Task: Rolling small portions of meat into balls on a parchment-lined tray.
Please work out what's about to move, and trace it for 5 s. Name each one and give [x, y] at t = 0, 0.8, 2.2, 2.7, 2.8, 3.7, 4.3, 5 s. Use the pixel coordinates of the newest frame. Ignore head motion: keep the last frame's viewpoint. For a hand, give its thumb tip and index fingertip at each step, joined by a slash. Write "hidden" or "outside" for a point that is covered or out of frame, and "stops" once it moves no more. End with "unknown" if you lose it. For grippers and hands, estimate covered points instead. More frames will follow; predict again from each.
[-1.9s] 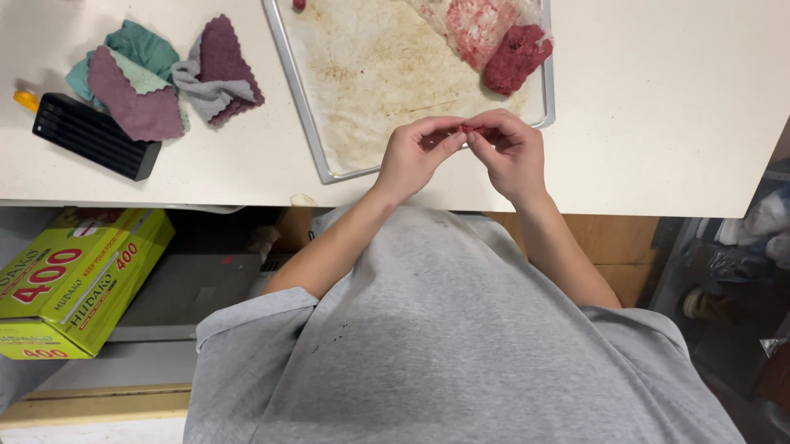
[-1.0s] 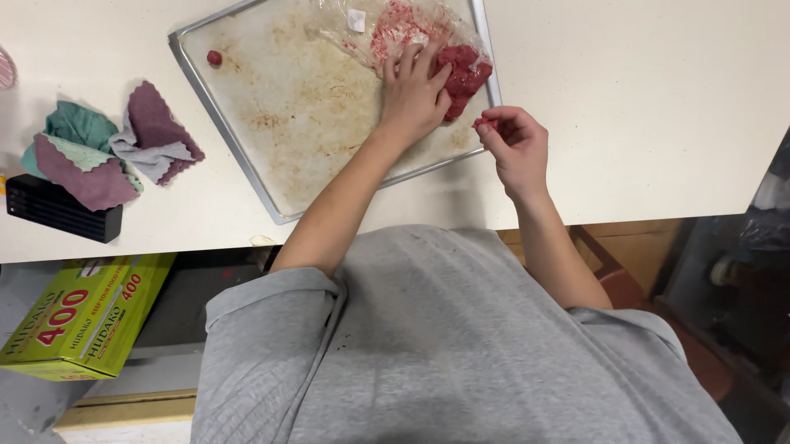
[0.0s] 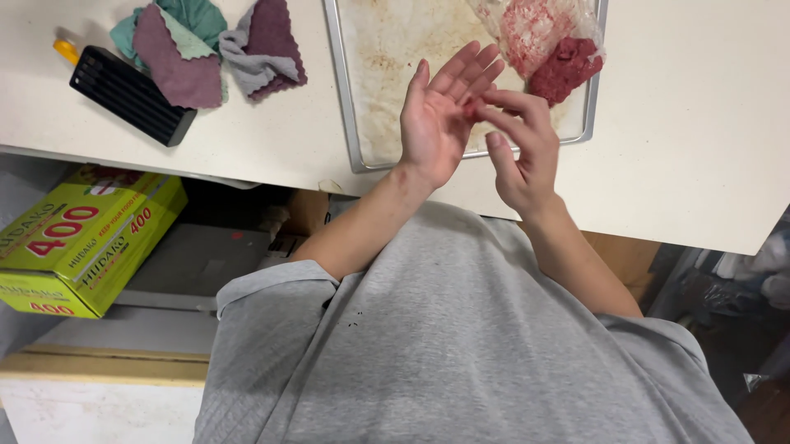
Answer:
small red meatball: [473, 110] [476, 162] [412, 118] [387, 124] [380, 126] hidden hidden [382, 129]
left hand: [424, 64]/[479, 43] [461, 104]/[516, 77] [365, 69]/[412, 10] [338, 53]/[374, 16] [350, 68]/[382, 22] [353, 69]/[407, 48] [332, 51]/[398, 26] [336, 61]/[398, 40]
right hand: [486, 134]/[475, 112] [510, 234]/[496, 154] [424, 146]/[430, 44] [384, 144]/[378, 67] [401, 136]/[384, 36] [391, 144]/[397, 55] [372, 192]/[371, 83] [383, 135]/[397, 49]

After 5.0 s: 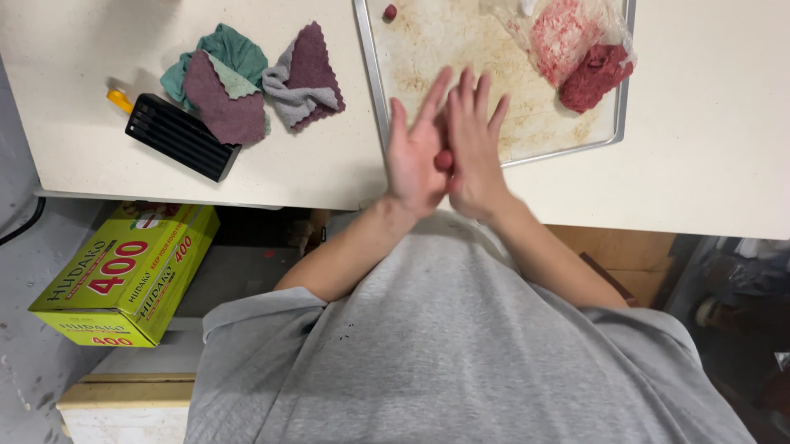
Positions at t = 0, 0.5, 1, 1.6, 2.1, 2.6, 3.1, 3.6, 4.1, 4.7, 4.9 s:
small red meatball: [443, 160] [441, 171] [455, 161] [453, 161] [452, 161] [455, 139] [434, 128] [441, 107] [441, 114] [440, 123] [434, 107]
left hand: [398, 100]/[453, 73] [407, 93]/[478, 79] [411, 87]/[474, 67] [435, 93]/[475, 83] [390, 85]/[418, 70] [424, 103]/[450, 93] [414, 72]/[455, 56] [413, 66]/[458, 49] [425, 73]/[467, 49] [404, 60]/[461, 39] [383, 49]/[437, 23]
right hand: [452, 170]/[456, 85] [443, 166]/[497, 90] [457, 160]/[488, 94] [480, 147]/[487, 118] [448, 170]/[455, 153] [456, 145]/[459, 125] [432, 183]/[449, 115] [454, 163]/[465, 103] [444, 184]/[434, 96] [424, 137]/[431, 44] [406, 180]/[399, 95]

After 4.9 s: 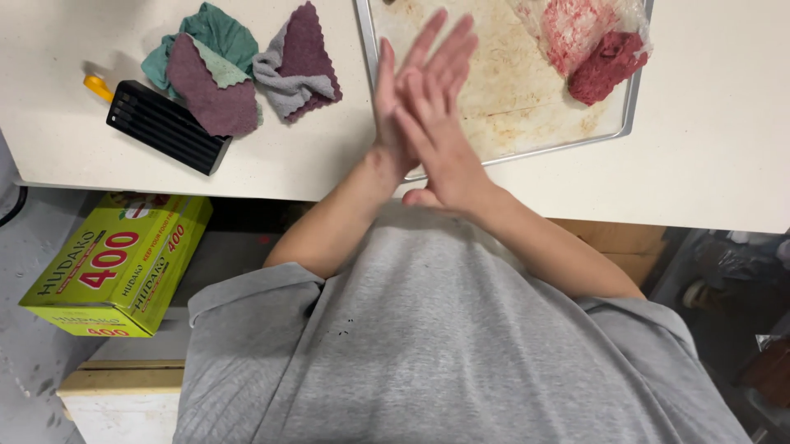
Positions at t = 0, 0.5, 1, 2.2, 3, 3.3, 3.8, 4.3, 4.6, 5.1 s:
small red meatball: [438, 106] [424, 67] [412, 35] [397, 29] stops
small red meatball: hidden hidden hidden hidden hidden hidden hidden [620, 52] [495, 143] [449, 160]
left hand: [385, 46]/[444, 16] [358, 26]/outside [322, 40]/[356, 21] [333, 47]/[350, 31] [355, 68]/[374, 50] [360, 80]/[378, 63] [429, 89]/[443, 79] [450, 80]/[469, 61] [476, 80]/[528, 61] [419, 90]/[474, 65]
right hand: [408, 191]/[402, 99] [410, 128]/[411, 83] [401, 34]/[409, 6] [412, 21]/outside [448, 72]/[449, 65] [576, 60]/[579, 63] [623, 51]/[632, 40] [622, 50]/[606, 47] [508, 152]/[500, 137] [459, 208]/[457, 163]

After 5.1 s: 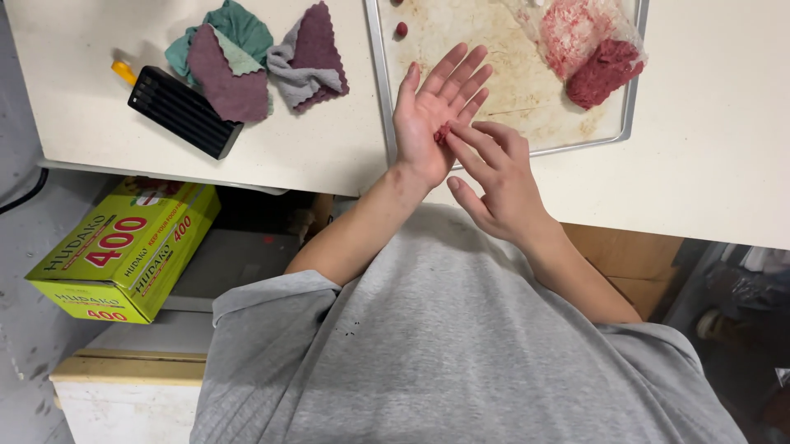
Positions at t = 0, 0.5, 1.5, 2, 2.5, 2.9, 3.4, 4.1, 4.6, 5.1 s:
small red meatball: [442, 133] [442, 109] hidden hidden [447, 114] [464, 126] [388, 119] [303, 112] [326, 108] [403, 119]
left hand: [415, 65]/[467, 46] [406, 38]/[464, 16] [413, 33]/[467, 5] [412, 46]/[466, 7] [399, 39]/outside [425, 45]/[466, 12] [415, 64]/[454, 37] [254, 72]/[299, 42] [276, 71]/[319, 39] [359, 67]/[412, 44]
right hand: [450, 180]/[448, 133] [449, 161]/[461, 98] [426, 147]/[415, 63] [451, 161]/[458, 41] [475, 132]/[475, 41] [500, 121]/[498, 40] [449, 136]/[445, 48] [370, 73]/[368, 60] [355, 86]/[353, 76] [412, 150]/[406, 120]

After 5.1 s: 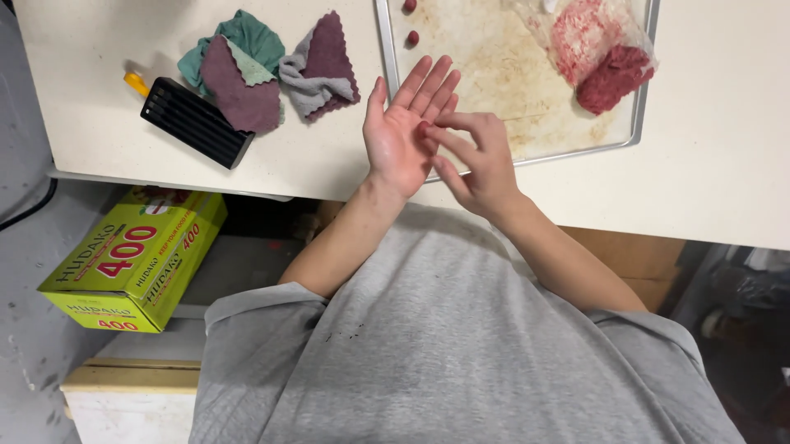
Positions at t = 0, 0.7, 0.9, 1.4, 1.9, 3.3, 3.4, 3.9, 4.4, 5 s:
small red meatball: [423, 130] [485, 176] [518, 178] [538, 156] hidden [591, 167] [577, 166] [521, 161] [453, 130] [439, 97]
left hand: [379, 78]/[432, 55] [460, 112]/[512, 96] [486, 111]/[537, 95] [525, 100]/[569, 84] [557, 61]/[587, 28] [575, 91]/[592, 41] [569, 98]/[586, 52] [492, 93]/[547, 82] [408, 77]/[448, 59] [413, 62]/[452, 55]
right hand: [432, 160]/[428, 131] [490, 185]/[497, 175] [522, 186]/[530, 178] [575, 171]/[584, 157] [603, 164]/[589, 61] [659, 207]/[634, 101] [662, 205]/[638, 90] [610, 166]/[591, 78] [457, 136]/[458, 115] [446, 106]/[443, 89]

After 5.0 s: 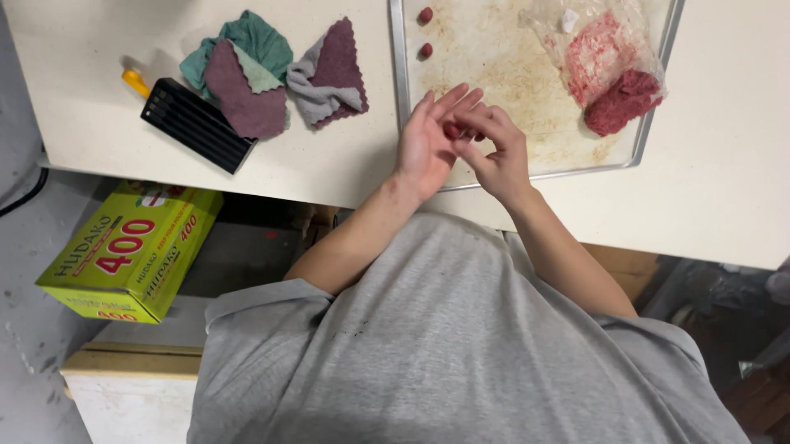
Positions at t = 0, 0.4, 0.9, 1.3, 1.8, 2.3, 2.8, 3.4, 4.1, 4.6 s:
small red meatball: [453, 131] [494, 142] [555, 177] [563, 154] [549, 139] [582, 161] [537, 182] [469, 214] [463, 202] [458, 194]
left hand: [429, 93]/[468, 86] [473, 129]/[492, 104] [555, 187]/[567, 167] [566, 166]/[571, 145] [553, 149]/[551, 125] [578, 168]/[579, 147] [548, 194]/[554, 147] [454, 178]/[453, 111] [455, 176]/[455, 101] [437, 164]/[424, 88]
right hand: [459, 140]/[457, 124] [495, 150]/[500, 139] [564, 185]/[564, 175] [625, 155]/[620, 150] [616, 129]/[644, 97] [636, 145]/[626, 119] [555, 156]/[522, 154] [525, 245]/[488, 146] [523, 219]/[478, 132] [523, 213]/[465, 144]

